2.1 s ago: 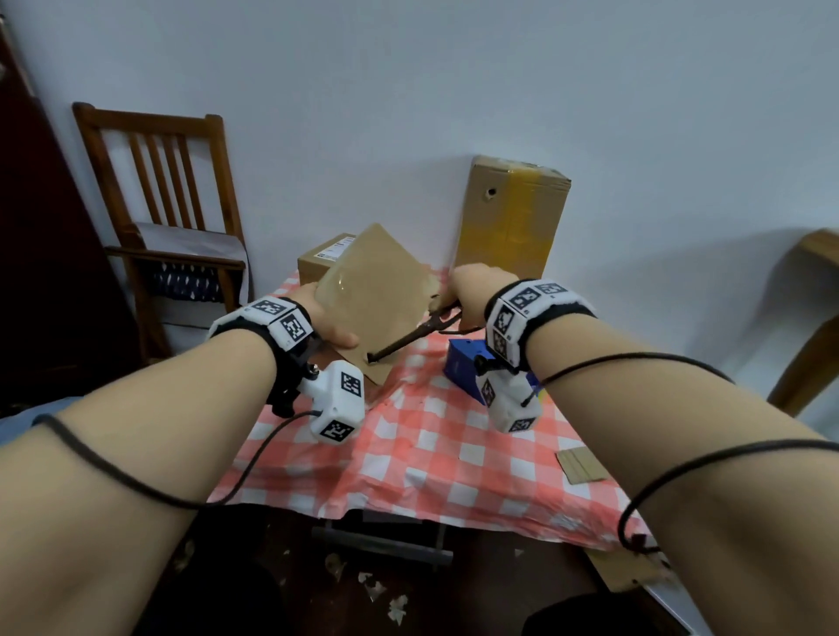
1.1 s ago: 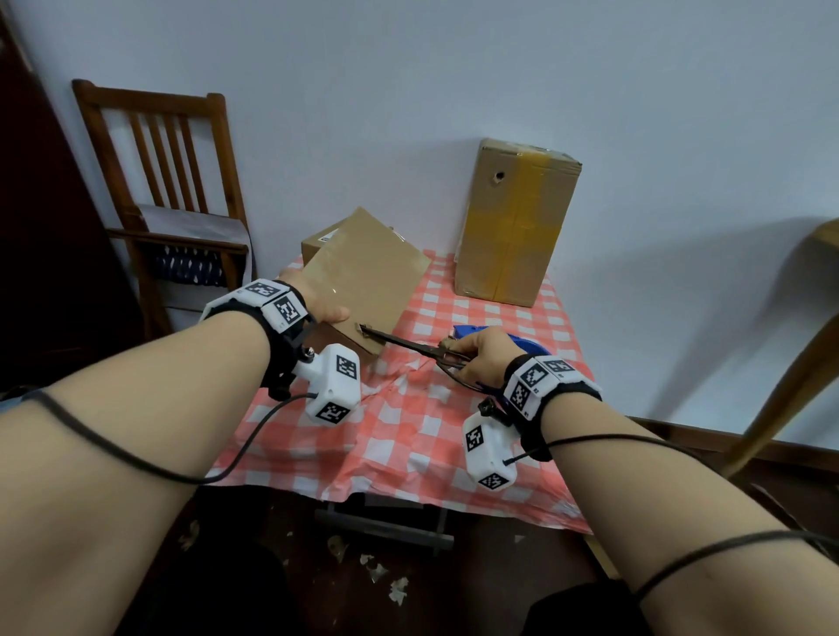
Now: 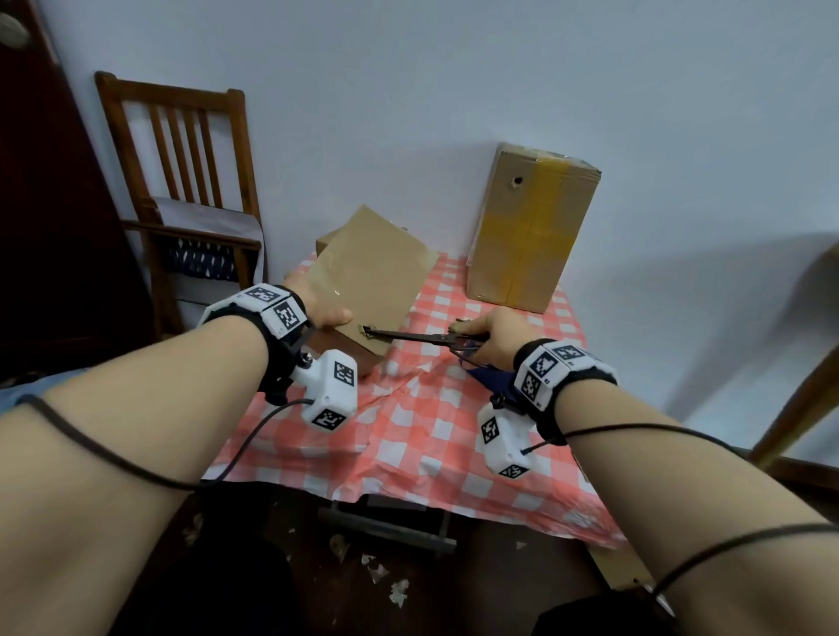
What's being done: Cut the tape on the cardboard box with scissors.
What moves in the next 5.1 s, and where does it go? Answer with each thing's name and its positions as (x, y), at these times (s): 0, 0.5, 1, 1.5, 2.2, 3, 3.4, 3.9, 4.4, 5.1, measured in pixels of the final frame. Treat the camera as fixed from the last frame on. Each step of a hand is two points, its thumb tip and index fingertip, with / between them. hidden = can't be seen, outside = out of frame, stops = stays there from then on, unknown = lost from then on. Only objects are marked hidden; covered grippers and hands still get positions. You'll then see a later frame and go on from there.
plain brown cardboard box: (370, 283) (369, 282) (348, 286) (341, 289) (353, 283) (354, 281) (355, 283) (335, 290) (313, 314) (313, 324)
dark metal scissors: (446, 341) (448, 339) (430, 350) (450, 325) (423, 371) stops
left hand: (349, 307)/(312, 277) (353, 307)/(317, 279) (336, 315)/(304, 299) (334, 318)/(302, 301) (353, 329)/(276, 286) (353, 333)/(292, 292) (351, 319)/(307, 294) (347, 340)/(313, 307) (317, 343)/(325, 303) (327, 333)/(334, 323)
right hand: (466, 356)/(452, 334) (473, 364)/(457, 341) (443, 379)/(435, 347) (451, 356)/(454, 343) (377, 336)/(383, 344) (359, 348)/(377, 353) (371, 342)/(380, 358) (364, 335)/(369, 345) (337, 341)/(352, 336) (366, 315)/(359, 318)

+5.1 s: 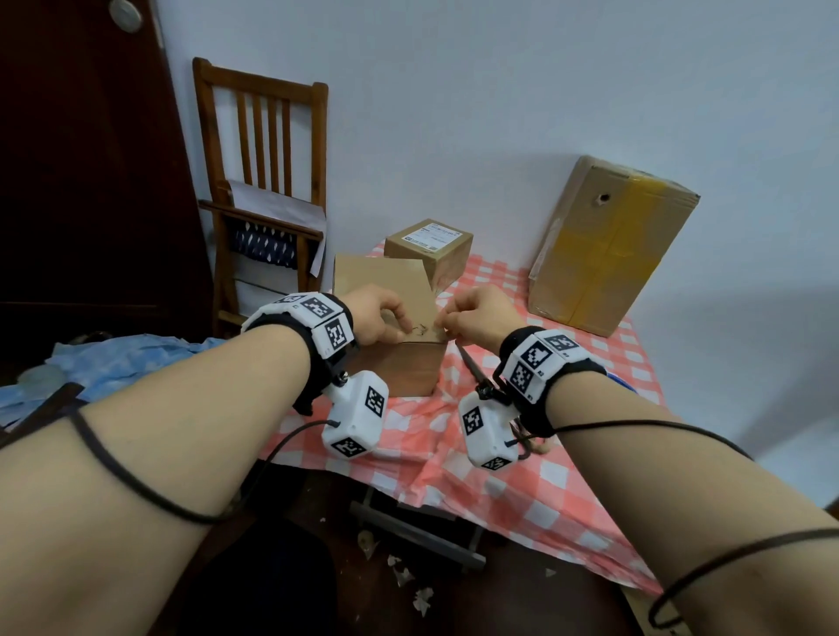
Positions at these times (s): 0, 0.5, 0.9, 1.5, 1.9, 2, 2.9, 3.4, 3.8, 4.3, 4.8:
plain brown cardboard box: (389, 325) (389, 325) (391, 324) (392, 317) (388, 320) (387, 322) (419, 332) (390, 316) (391, 314) (398, 309) (389, 311)
dark metal scissors: (482, 382) (482, 382) (482, 382) hidden hidden hidden (495, 395) (511, 378) (531, 351) (541, 345) (518, 336)
left hand: (403, 336)/(409, 327) (404, 334)/(409, 322) (404, 336)/(404, 306) (406, 353)/(367, 255) (388, 344)/(391, 217) (376, 381)/(422, 248) (422, 381)/(462, 279) (396, 377)/(434, 265) (417, 358)/(441, 266) (425, 335)/(456, 267) (425, 326)/(439, 273)
right hand: (443, 322)/(438, 325) (433, 331)/(417, 329) (445, 325)/(420, 329) (423, 337)/(440, 318) (434, 353)/(422, 322) (437, 351)/(423, 313) (500, 409)/(518, 413) (511, 397)/(532, 412) (544, 372)/(563, 389) (560, 364)/(575, 375) (531, 370)/(559, 365)

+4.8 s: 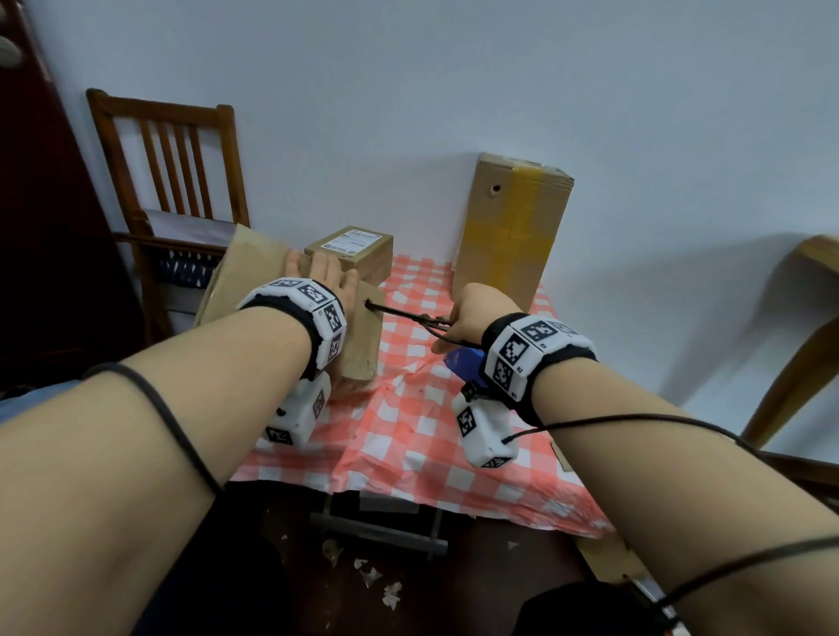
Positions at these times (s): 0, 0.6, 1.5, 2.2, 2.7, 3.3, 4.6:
plain brown cardboard box: (296, 312) (286, 316) (280, 325) (295, 308) (299, 294) (308, 276) (333, 340)
dark metal scissors: (427, 321) (423, 340) (427, 331) (454, 313) (452, 304) (438, 301) (419, 379)
left hand: (333, 322)/(341, 271) (315, 328)/(328, 261) (308, 367)/(313, 264) (326, 316)/(351, 256) (304, 353)/(337, 303) (366, 305)/(342, 307) (335, 395)/(373, 290)
right hand: (431, 347)/(457, 340) (416, 369)/(428, 358) (415, 360)/(450, 357) (469, 326)/(477, 324) (478, 300)/(461, 293) (469, 278)/(466, 282) (424, 362)/(429, 382)

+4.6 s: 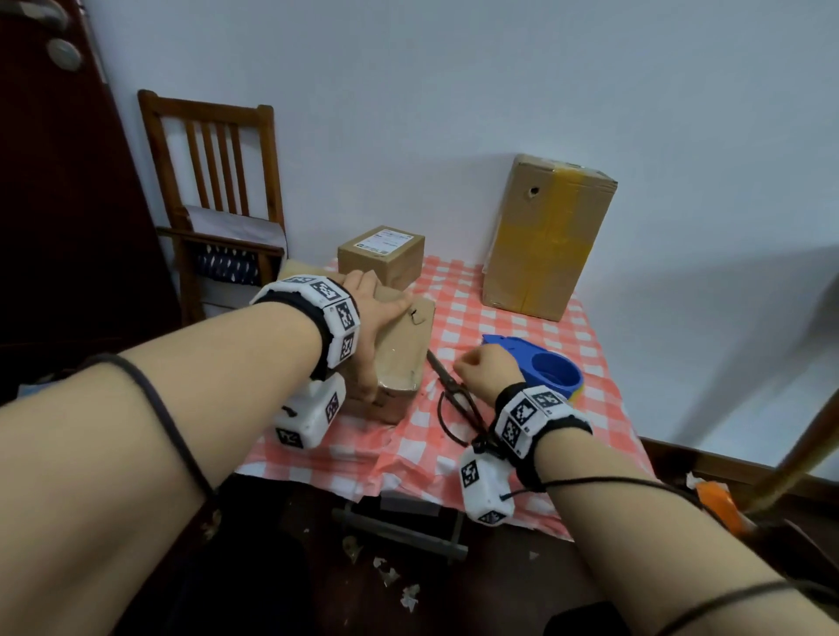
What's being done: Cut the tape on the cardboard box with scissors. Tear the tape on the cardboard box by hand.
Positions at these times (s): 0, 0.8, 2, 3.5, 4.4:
plain brown cardboard box: (367, 341) (348, 354) (346, 358) (356, 357) (356, 355)
left hand: (368, 396)/(408, 291) (379, 398)/(397, 305) (372, 372)/(398, 305) (371, 401)/(363, 302) (371, 399)/(361, 303)
right hand: (456, 366)/(460, 387) (397, 316)/(402, 318) (405, 317)/(394, 316) (394, 316)/(405, 314) (401, 318)/(400, 317)

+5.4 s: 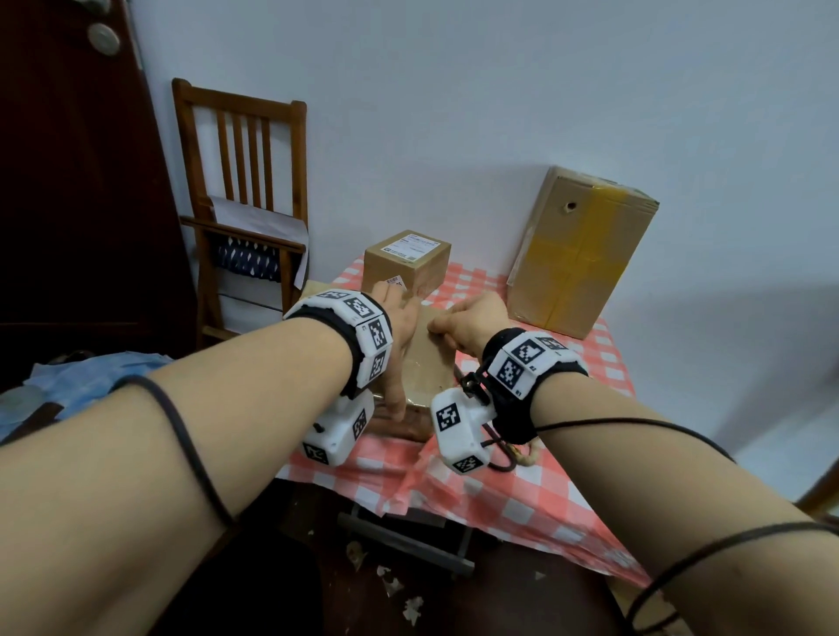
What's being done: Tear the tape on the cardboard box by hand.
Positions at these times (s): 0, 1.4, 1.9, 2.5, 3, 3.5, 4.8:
right hand: (433, 331)/(443, 336) (439, 341)/(449, 327) (446, 320)/(454, 313) (428, 313)/(434, 318) (437, 322)/(439, 319) (460, 330)/(444, 323) (436, 324)/(437, 330)

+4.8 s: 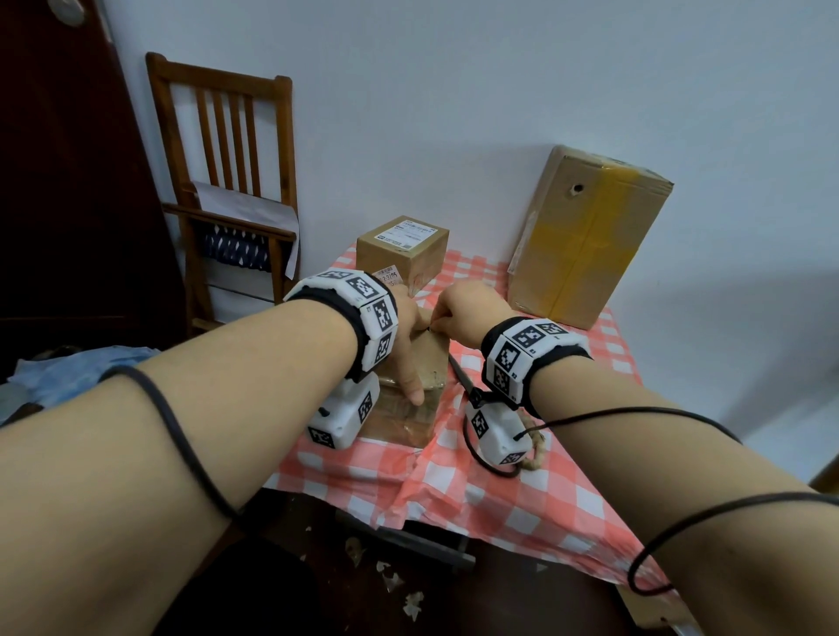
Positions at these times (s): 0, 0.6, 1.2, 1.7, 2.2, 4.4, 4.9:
left hand: (423, 399)/(416, 332) (423, 398)/(426, 328) (425, 401)/(418, 335) (422, 401)/(414, 330) (422, 402)/(395, 346) (426, 316)/(405, 312) unknown
right hand: (433, 320)/(435, 326) (445, 321)/(435, 321) (441, 322)/(433, 325) (458, 325)/(432, 321) (442, 323)/(423, 317) (439, 334)/(440, 333) (440, 336)/(445, 335)

